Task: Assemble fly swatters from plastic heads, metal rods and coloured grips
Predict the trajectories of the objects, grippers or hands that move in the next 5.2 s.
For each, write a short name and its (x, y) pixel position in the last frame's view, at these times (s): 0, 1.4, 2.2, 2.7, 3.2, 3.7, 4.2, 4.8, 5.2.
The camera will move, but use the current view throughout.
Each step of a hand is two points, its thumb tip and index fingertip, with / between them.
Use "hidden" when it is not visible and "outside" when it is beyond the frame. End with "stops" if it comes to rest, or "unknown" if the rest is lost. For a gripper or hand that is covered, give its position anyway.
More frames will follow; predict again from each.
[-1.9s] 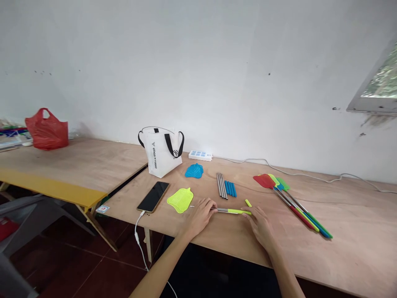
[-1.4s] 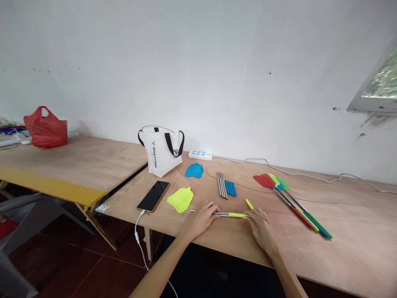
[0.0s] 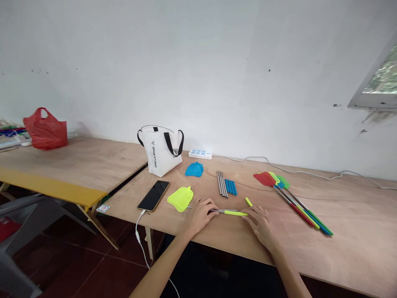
metal rod: (207, 209) (208, 209) (215, 207) (212, 206) (210, 208) (209, 209) (207, 210) (204, 210) (203, 210)
right hand: (244, 216)/(240, 214) (246, 215)/(241, 214) (255, 210)/(256, 214) (253, 208)/(250, 212) (252, 208)/(251, 208) (254, 209)/(252, 210) (255, 208)/(256, 205) stops

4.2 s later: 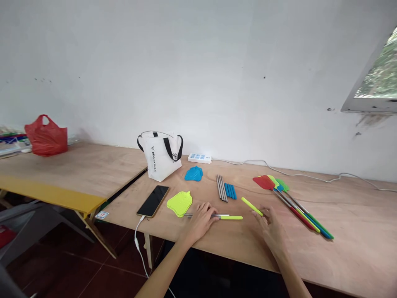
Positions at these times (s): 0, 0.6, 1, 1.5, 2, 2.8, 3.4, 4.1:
yellow grip: (252, 206) (253, 207) (254, 206) (255, 207) (253, 209) (246, 215) (238, 219) (230, 221)
left hand: (219, 218)/(218, 216) (219, 218)/(219, 215) (218, 218)/(219, 216) (219, 218)/(219, 216) (219, 218)/(215, 216) (218, 217)/(219, 215) (221, 219)/(223, 214) (222, 225)/(229, 213)
right hand: (254, 212)/(256, 209) (255, 212)/(255, 209) (256, 211)/(254, 210) (256, 212)/(257, 208) (253, 213)/(256, 210) (246, 218)/(245, 215) (240, 221)/(236, 220) (233, 224)/(227, 222)

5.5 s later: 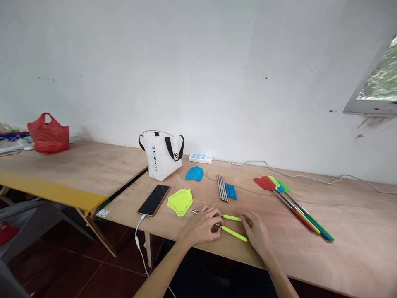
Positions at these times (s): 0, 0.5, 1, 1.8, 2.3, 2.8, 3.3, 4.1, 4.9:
metal rod with yellow grip: (218, 225) (218, 218) stops
left hand: (219, 230)/(223, 229) (214, 219)/(218, 217) (213, 217)/(219, 215) stops
right hand: (243, 216)/(238, 216) (237, 225)/(233, 223) (242, 223)/(236, 220) (243, 222)/(237, 215) (243, 222)/(236, 216) (243, 222)/(237, 216) (243, 222)/(237, 216) (243, 221)/(237, 217) (244, 221)/(242, 214)

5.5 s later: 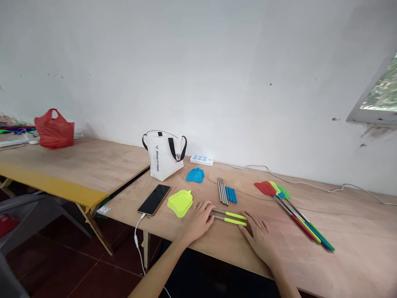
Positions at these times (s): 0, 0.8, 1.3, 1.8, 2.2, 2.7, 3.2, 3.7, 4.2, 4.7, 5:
metal rod with yellow grip: (220, 219) (219, 219) (221, 226) (233, 212) (230, 214) (229, 215) (233, 219) (238, 228) (252, 237) (253, 239) (234, 226)
yellow swatter head: (181, 202) (184, 196) (192, 192) (191, 193) (193, 196) (193, 196) (192, 199) (198, 204) (208, 214) (209, 216) (193, 208)
left hand: (212, 215)/(216, 210) (182, 200)/(183, 185) (195, 191)/(194, 186) (192, 188)/(189, 184) (194, 191)/(193, 188) (194, 191)/(193, 186) (193, 193)/(193, 187) (202, 202)/(200, 198) (215, 208)/(210, 209) (215, 213)/(211, 212) (196, 196)/(196, 199)
right hand: (242, 225)/(241, 213) (239, 227)/(235, 222) (223, 230)/(224, 227) (240, 221)/(235, 218) (237, 223)/(230, 215) (236, 223)/(230, 216) (240, 226)/(230, 218) (229, 229)/(225, 221) (231, 228)/(224, 225) (231, 229)/(224, 228) (231, 227)/(225, 223)

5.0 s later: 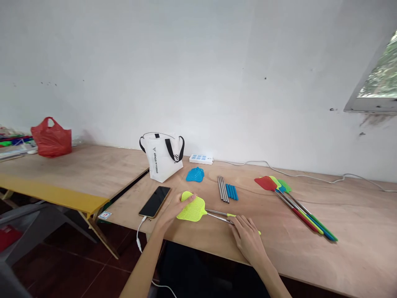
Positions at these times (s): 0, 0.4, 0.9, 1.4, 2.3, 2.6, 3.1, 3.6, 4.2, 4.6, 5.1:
metal rod: (215, 211) (215, 211) (215, 211) (215, 211) (219, 219) (229, 205) (224, 206) (221, 212) (239, 227) (240, 230) (220, 215)
yellow grip: (235, 216) (235, 216) (235, 216) (236, 217) (244, 224) (249, 218) (246, 217) (255, 227) (267, 240) (268, 243) (246, 223)
yellow swatter head: (185, 198) (183, 197) (180, 197) (184, 192) (195, 198) (193, 196) (193, 196) (190, 199) (205, 211) (206, 211) (189, 201)
left hand: (196, 196)/(196, 199) (186, 207)/(186, 198) (178, 203)/(180, 189) (186, 187)/(183, 186) (197, 189)/(195, 190) (195, 186)/(192, 186) (194, 188)/(192, 186) (193, 193)/(190, 191) (215, 207)/(210, 205) (214, 209)/(209, 206) (193, 196)/(189, 194)
right hand: (232, 224)/(226, 221) (237, 222)/(231, 218) (235, 223)/(228, 220) (232, 223)/(230, 214) (235, 220)/(234, 222) (242, 216)/(238, 213) (241, 218)/(237, 214) (240, 221)/(234, 214) (233, 225)/(229, 225) (230, 226)/(227, 224) (250, 223)/(249, 223)

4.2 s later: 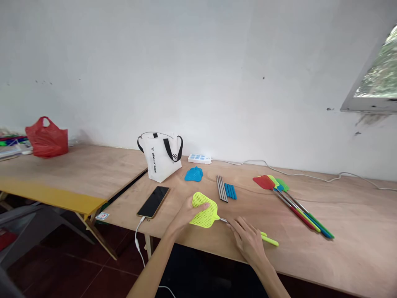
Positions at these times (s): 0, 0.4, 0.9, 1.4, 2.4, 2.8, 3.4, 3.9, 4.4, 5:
metal rod with yellow grip: (238, 225) (238, 225) (238, 225) (231, 221) (232, 218) stops
metal rod: (238, 226) (238, 228) (224, 215) (224, 213) (224, 209) stops
yellow grip: (265, 238) (266, 241) (247, 222) (247, 218) (246, 210) (245, 214) stops
yellow swatter head: (204, 210) (205, 210) (188, 200) (194, 206) (197, 208) (195, 204) stops
left hand: (214, 206)/(208, 204) (212, 208)/(208, 205) (192, 196)/(188, 194) (194, 203)/(191, 196) (197, 203)/(198, 203) (194, 200)/(195, 200) (194, 202)/(197, 200) (196, 202)/(197, 198) (194, 202)/(192, 189) (194, 202)/(193, 192)
right hand: (231, 224)/(228, 224) (229, 225)/(226, 223) (249, 221)/(248, 222) (250, 227)/(249, 228) (252, 219)/(252, 210) (252, 220)/(251, 216) (251, 220)/(252, 220) (251, 220)/(251, 221) (251, 220)/(254, 216) (251, 220)/(254, 216)

